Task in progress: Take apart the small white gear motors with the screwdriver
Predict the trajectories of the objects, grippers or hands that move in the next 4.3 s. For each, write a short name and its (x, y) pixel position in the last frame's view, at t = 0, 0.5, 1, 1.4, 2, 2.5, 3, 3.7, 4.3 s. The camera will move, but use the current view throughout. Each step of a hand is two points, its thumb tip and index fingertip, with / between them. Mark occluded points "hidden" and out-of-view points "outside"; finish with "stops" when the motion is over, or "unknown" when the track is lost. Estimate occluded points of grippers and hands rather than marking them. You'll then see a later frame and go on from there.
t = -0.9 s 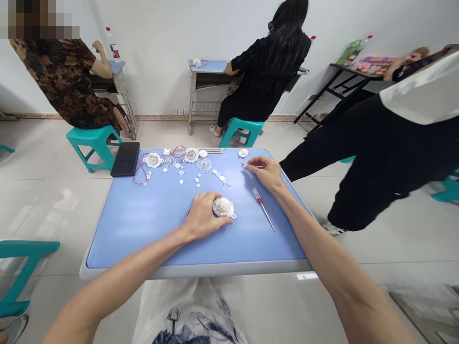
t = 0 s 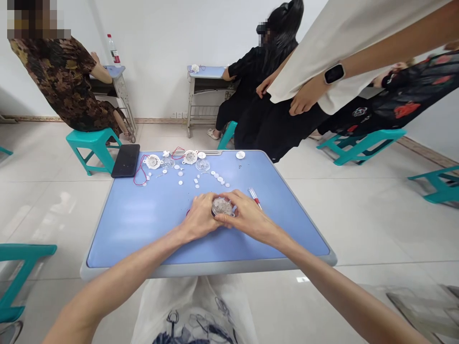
left hand: (232, 224)/(223, 202) (219, 216)/(224, 205) (218, 217)/(223, 209) (215, 211)/(225, 210) (217, 210)/(222, 209) (214, 208)/(221, 207) (226, 221)/(226, 210) (228, 218)/(228, 204) (227, 217)/(225, 204)
right hand: (216, 214)/(215, 200) (219, 215)/(216, 204) (223, 220)/(218, 207) (227, 218)/(220, 208) (227, 217)/(224, 211) (226, 215)/(219, 207) (228, 216)/(223, 205) (225, 215)/(219, 204) (225, 213)/(219, 203)

